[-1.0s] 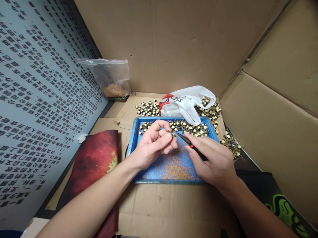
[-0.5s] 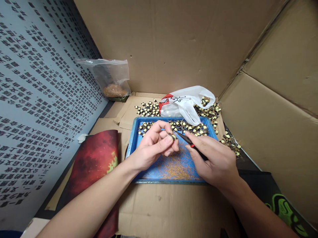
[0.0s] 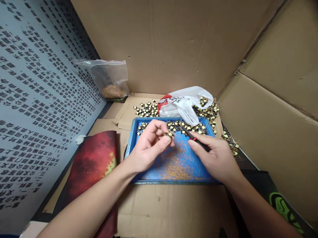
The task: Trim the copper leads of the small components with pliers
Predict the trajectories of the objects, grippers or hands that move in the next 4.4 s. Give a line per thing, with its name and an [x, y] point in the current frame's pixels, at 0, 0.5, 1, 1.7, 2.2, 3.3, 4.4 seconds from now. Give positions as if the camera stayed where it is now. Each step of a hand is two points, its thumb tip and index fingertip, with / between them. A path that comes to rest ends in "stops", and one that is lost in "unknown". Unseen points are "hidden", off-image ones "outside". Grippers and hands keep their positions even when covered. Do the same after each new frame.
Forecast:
red-handled pliers: [195, 139] [193, 141] [185, 143] [187, 142] [196, 147] [200, 145] [198, 146]
left hand: [172, 138]/[168, 135] [175, 141]/[170, 138] [158, 115]/[151, 120] [149, 133]/[151, 134] [177, 146]/[176, 148] [185, 145]/[181, 145] [183, 148]/[180, 149]
right hand: [189, 142]/[184, 133] [187, 143]/[179, 139] [184, 146]/[178, 135] [184, 143]/[179, 134] [180, 149]/[178, 143] [184, 146]/[182, 135] [182, 148]/[186, 152]

